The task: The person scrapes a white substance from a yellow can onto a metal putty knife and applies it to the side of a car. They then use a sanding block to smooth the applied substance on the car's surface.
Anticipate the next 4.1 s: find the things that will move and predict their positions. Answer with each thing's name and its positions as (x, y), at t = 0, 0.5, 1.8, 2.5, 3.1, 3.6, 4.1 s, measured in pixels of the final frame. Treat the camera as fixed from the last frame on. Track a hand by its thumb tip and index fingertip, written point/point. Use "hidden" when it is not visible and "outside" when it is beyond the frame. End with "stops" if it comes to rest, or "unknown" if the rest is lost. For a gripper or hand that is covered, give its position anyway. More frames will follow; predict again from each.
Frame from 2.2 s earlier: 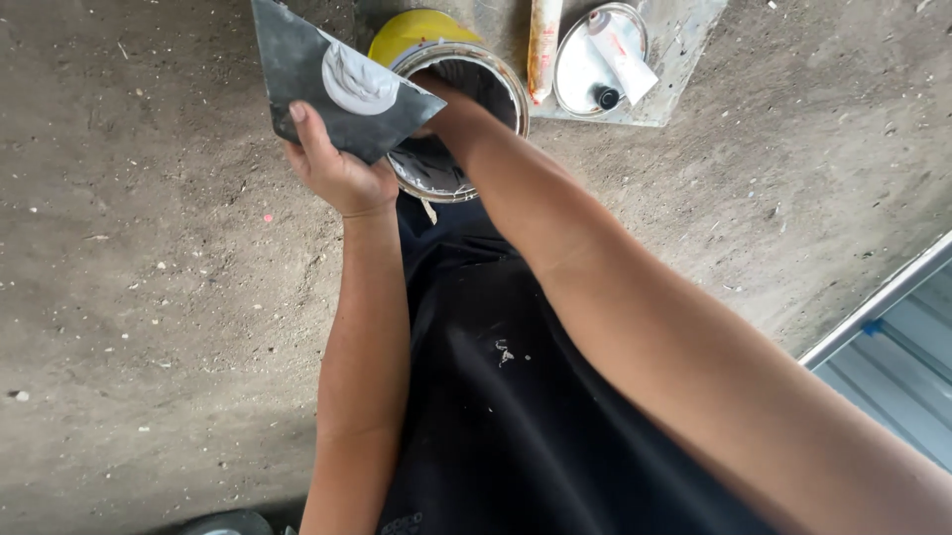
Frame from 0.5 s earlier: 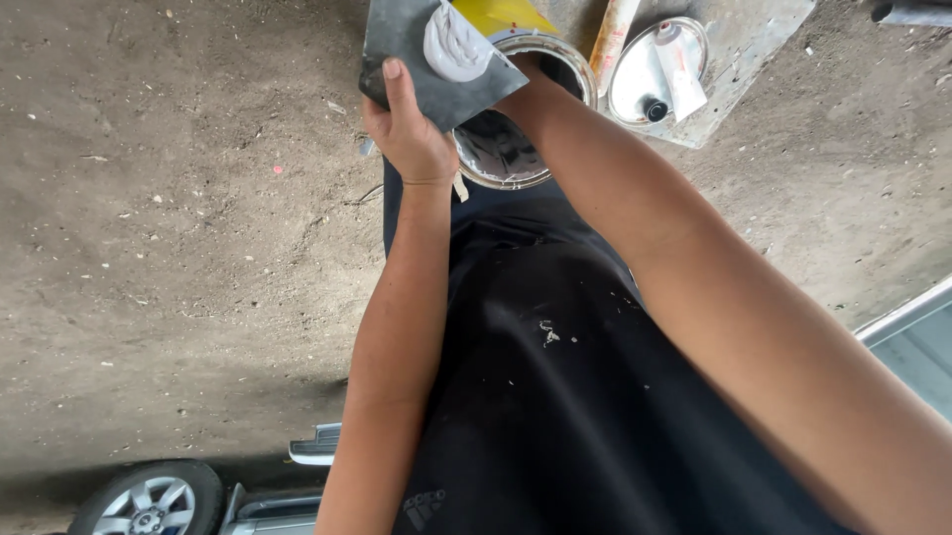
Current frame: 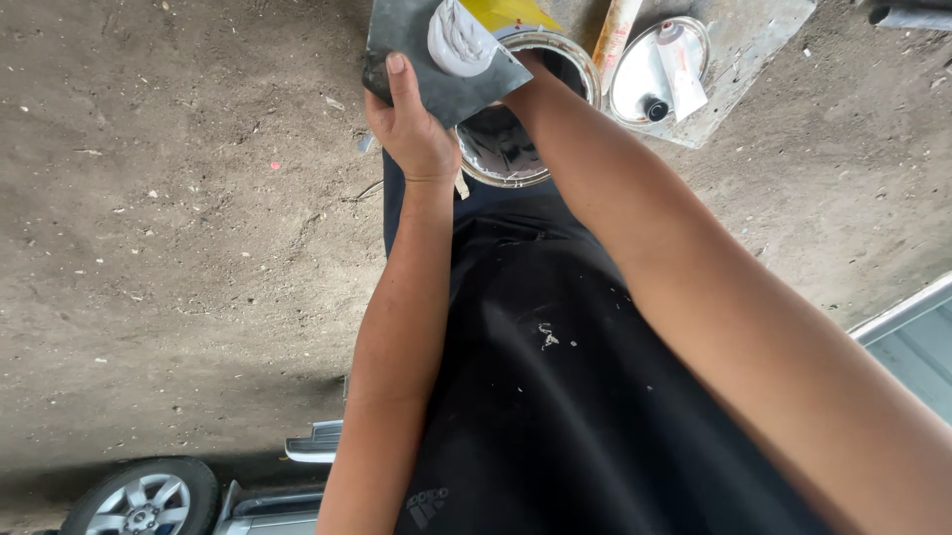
metal putty knife with white filler: (437, 59) (439, 57) (400, 113) (613, 347) (584, 387) (573, 391) (585, 403)
plain metal scraper blade: hidden hidden (601, 211) (667, 404) (653, 435) (650, 437) (635, 448)
left hand: (391, 64)/(403, 46) (389, 63)/(402, 45) (332, 104)/(346, 58) (595, 338)/(607, 325) (559, 385)/(568, 364) (543, 391)/(552, 370) (566, 400)/(580, 380)
right hand: (422, 61)/(397, 43) (454, 40)/(436, 33) (613, 225)/(636, 196) (659, 411)/(660, 426) (640, 435)/(641, 456) (651, 436)/(642, 459) (621, 450)/(636, 468)

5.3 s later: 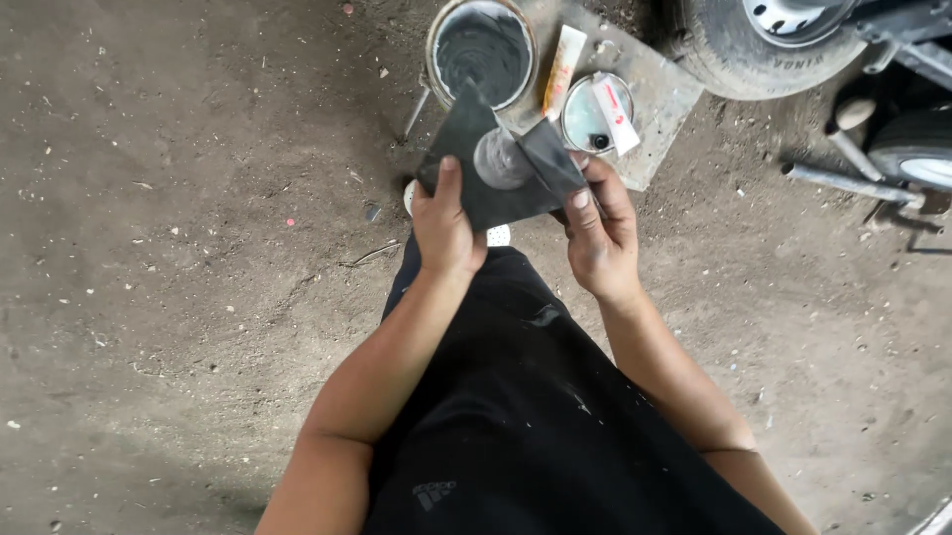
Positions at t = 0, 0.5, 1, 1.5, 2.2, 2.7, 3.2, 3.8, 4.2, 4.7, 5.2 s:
metal putty knife with white filler: (488, 166) (435, 134) (441, 100) (479, 71) (461, 93) (427, 155) (413, 221) (399, 411) (406, 495) stops
plain metal scraper blade: (550, 160) (535, 96) (428, 18) outside (429, 19) (369, 95) (348, 188) (323, 418) (335, 518) (337, 534) (341, 528)
white hardener tube: (614, 114) (614, 114) (615, 96) (649, 89) (703, 68) outside (515, 61) (377, 354) (367, 480) (362, 502) (360, 489)
round metal can lid: (595, 113) (595, 113) (595, 113) (595, 113) (636, 85) (507, 51) (475, 73) stops
left hand: (448, 165)/(456, 155) (382, 92)/(394, 77) (415, 81)/(415, 65) (448, 53)/(448, 44) (431, 84)/(428, 72) (392, 165)/(391, 147) (377, 246)/(379, 227) (371, 438)/(368, 409) (379, 528)/(373, 498) outside/(376, 511) (385, 531)/(381, 502)
right hand: (576, 196)/(571, 165) (579, 110)/(567, 90) (604, 103)/(629, 81) (640, 90)/(658, 76) (681, 75)/(699, 56) (562, 17)/outside (502, 54)/(493, 49) (385, 392)/(355, 375) (381, 510)/(342, 516) (377, 524)/(347, 533) (372, 509)/(346, 518)

